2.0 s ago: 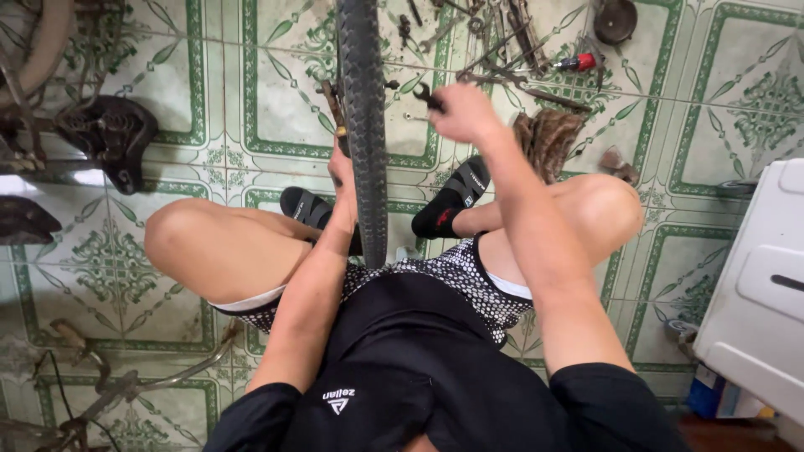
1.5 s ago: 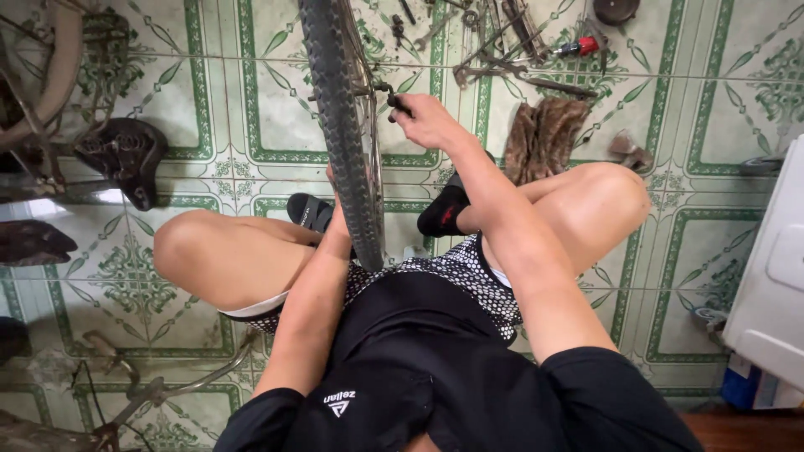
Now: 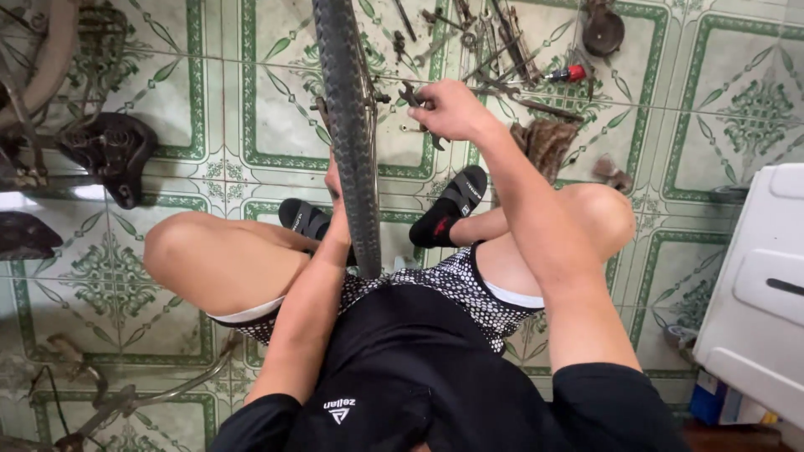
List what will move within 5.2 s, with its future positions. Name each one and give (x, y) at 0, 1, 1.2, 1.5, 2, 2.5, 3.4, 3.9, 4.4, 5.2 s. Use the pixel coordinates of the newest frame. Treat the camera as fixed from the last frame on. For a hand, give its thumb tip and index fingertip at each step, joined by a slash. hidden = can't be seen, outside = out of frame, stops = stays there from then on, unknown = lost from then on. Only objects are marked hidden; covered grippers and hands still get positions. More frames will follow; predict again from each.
bicycle wheel with knobby tire: (348, 110) (376, 119) (362, 114) (350, 116) (351, 113) (344, 109) (343, 107) (349, 117) (340, 112) (346, 114)
dark open-end wrench: (423, 116) (411, 124) (397, 114) (393, 117) (392, 116) (395, 106) (410, 105) (426, 114) (408, 124) (396, 108)
rusty locking pliers with yellow band: (324, 118) (346, 136) (337, 133) (327, 118) (327, 115) hidden hidden (324, 116) hidden hidden
left hand: (336, 150)/(347, 136) (363, 157)/(357, 144) (359, 154)/(358, 145) (358, 155)/(356, 144) (354, 149)/(355, 137) (351, 165)/(358, 166) (343, 159)/(342, 161) (346, 153)/(351, 140) (345, 165)/(355, 175) (350, 161)/(356, 163)
right hand: (410, 115)/(419, 111) (415, 124)/(420, 123) (402, 133)/(409, 129) (389, 137)/(397, 108) (386, 118)/(389, 104) (388, 105)/(389, 84) (402, 104)/(402, 92) (426, 124)/(430, 115) (400, 131)/(399, 125) (388, 118)/(386, 109)

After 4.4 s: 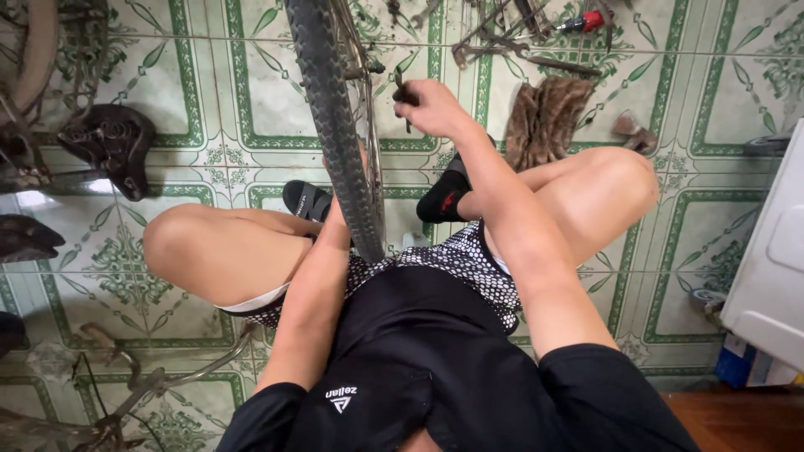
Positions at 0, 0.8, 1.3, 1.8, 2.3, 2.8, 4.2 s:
bicycle wheel with knobby tire: (333, 88) (340, 89) (337, 84) (340, 86) (357, 94) (364, 95) (333, 88)
dark open-end wrench: (404, 98) (391, 81) (392, 63) (416, 72) (416, 91) (412, 93) (384, 80)
left hand: (342, 145)/(353, 154) (348, 140)/(354, 142) (343, 141)/(350, 150) (355, 143)/(358, 149) (350, 132)/(355, 123) (344, 132)/(358, 127) (333, 142)/(346, 149)
right hand: (396, 106)/(396, 99) (383, 92)/(381, 82) (389, 67)/(374, 44) (410, 85)/(418, 76) (413, 96)/(422, 90) (411, 90)/(420, 88) (379, 85)/(383, 73)

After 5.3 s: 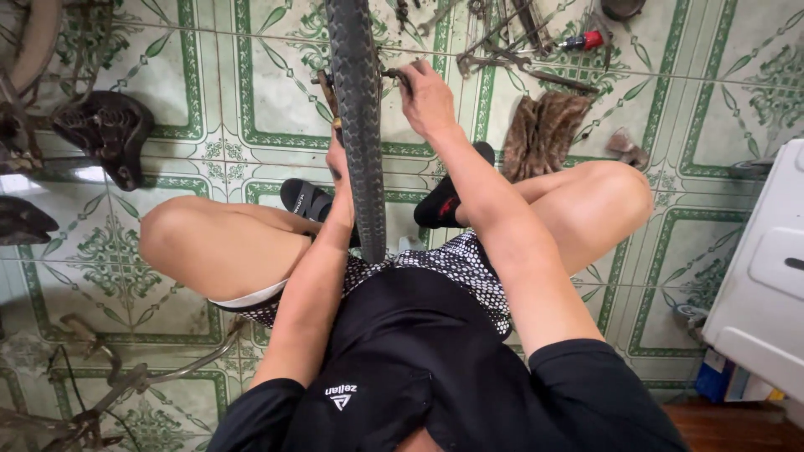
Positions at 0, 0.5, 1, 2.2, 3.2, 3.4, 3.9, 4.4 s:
bicycle wheel with knobby tire: (356, 90) (355, 86) (331, 78) (343, 78) (366, 88) (369, 86) (377, 88) (355, 84)
dark open-end wrench: (402, 79) (437, 56) (416, 78) (402, 60) (431, 87) (424, 88) (416, 88) (401, 86)
left hand: (355, 131)/(355, 120) (349, 127)/(352, 111) (361, 144)/(356, 132) (345, 136)/(349, 132) (355, 125)/(355, 117) (340, 121)/(358, 117) (358, 131)/(354, 119) (363, 127)/(357, 114)
right hand: (401, 83)/(398, 71) (432, 73)/(434, 63) (410, 87)/(409, 79) (399, 64)/(389, 43) (423, 91)/(431, 86) (418, 90)/(424, 83) (417, 84)/(427, 84) (402, 105)/(406, 97)

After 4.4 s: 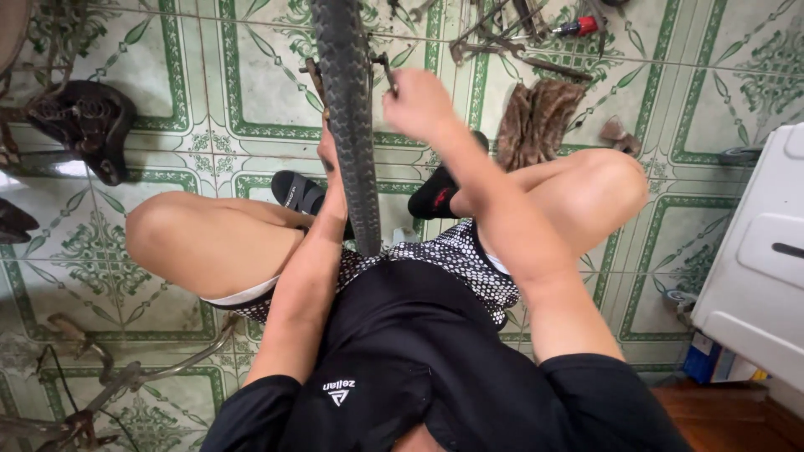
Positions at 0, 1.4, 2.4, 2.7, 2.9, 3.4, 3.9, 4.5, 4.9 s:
bicycle wheel with knobby tire: (343, 78) (336, 79) (338, 82) (342, 85) (332, 80) (329, 77) (332, 82) (322, 78) (324, 78)
dark open-end wrench: (391, 80) (385, 63) (429, 80) (431, 78) (410, 84) (391, 79) (386, 77) (378, 60) (386, 61)
left hand: (352, 122)/(346, 109) (342, 130)/(349, 130) (344, 127)/(342, 110) (351, 130)/(346, 115) (348, 135)/(351, 133) (342, 140)/(346, 147) (335, 133)/(345, 136) (342, 138)/(338, 134) (329, 139)/(341, 145)
right hand: (392, 100)/(396, 92) (387, 72)/(385, 53) (421, 81)/(431, 74) (424, 86)/(431, 81) (405, 97)/(409, 93) (381, 85)/(386, 85) (376, 84)/(378, 83) (380, 62)/(369, 38) (383, 64)/(377, 45)

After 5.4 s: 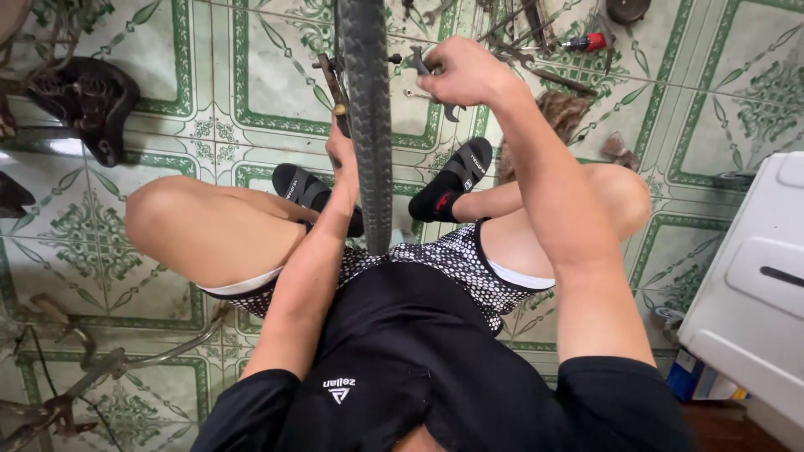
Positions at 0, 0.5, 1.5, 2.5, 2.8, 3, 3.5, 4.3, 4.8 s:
bicycle wheel with knobby tire: (364, 75) (371, 76) (362, 76) (322, 47) (303, 53) (297, 58) (316, 72) (318, 74) (325, 73)
dark open-end wrench: (435, 83) (427, 79) (405, 72) (399, 51) (393, 54) (389, 52) (395, 62) (407, 82) (403, 74)
rusty locking pliers with yellow band: (337, 97) (341, 98) (338, 98) (329, 93) (317, 98) (315, 101) (332, 113) (332, 119) (338, 120)
left hand: (346, 115)/(353, 109) (338, 112)/(357, 111) (357, 117)/(363, 107) (326, 104)/(337, 100) (316, 107)/(327, 100) (317, 110)/(328, 105) (349, 137)/(348, 137) (351, 148)/(351, 133) (360, 146)/(358, 132)
right hand: (421, 80)/(432, 79) (423, 79)/(430, 73) (403, 100)/(411, 86) (393, 57)/(398, 41) (389, 54)/(388, 36) (388, 53)/(384, 34) (392, 63)/(388, 44) (401, 88)/(402, 79) (397, 80)/(398, 74)

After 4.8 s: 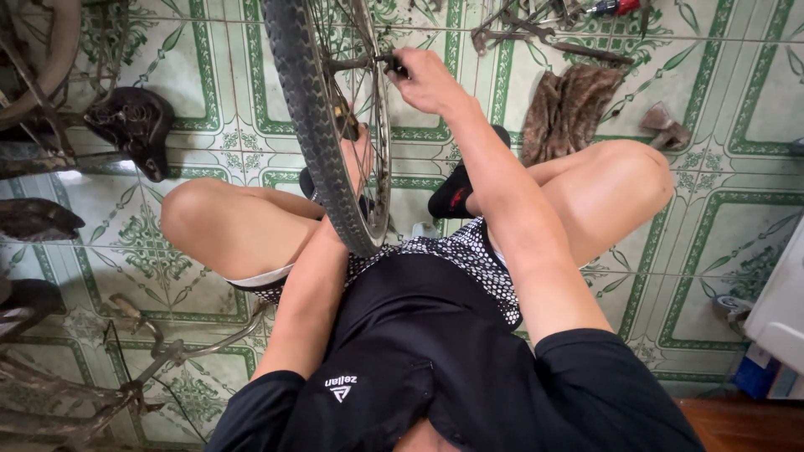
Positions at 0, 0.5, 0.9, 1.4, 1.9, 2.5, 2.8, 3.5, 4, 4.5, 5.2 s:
bicycle wheel with knobby tire: (329, 73) (329, 74) (327, 72) (347, 76) (356, 80) (349, 54) (347, 29) (354, 76) (352, 78) (350, 81) (339, 70)
dark open-end wrench: (397, 67) (396, 51) (397, 43) (423, 86) (407, 86) (392, 66) (397, 64) (399, 60) (394, 62) (411, 78) (417, 71)
rusty locking pliers with yellow band: (345, 118) (345, 118) (345, 117) (337, 101) (329, 81) hidden hidden hidden hidden hidden hidden
left hand: (369, 142)/(366, 128) (364, 149)/(361, 133) (362, 147)/(360, 129) (351, 132)/(352, 130) (349, 119)/(356, 102) (354, 111)/(360, 94) (353, 105)/(360, 89) (359, 123)/(368, 119) (349, 120)/(362, 113) (356, 128)/(363, 127) (364, 150)/(363, 137)
right hand: (391, 73)/(393, 67) (401, 55)/(378, 27) (402, 50)/(387, 27) (409, 84)/(418, 78) (401, 85)/(404, 81) (392, 98)/(403, 73) (390, 81)/(398, 56) (390, 64)/(392, 48) (387, 65)/(383, 46) (405, 81)/(410, 78) (407, 83)/(413, 77)

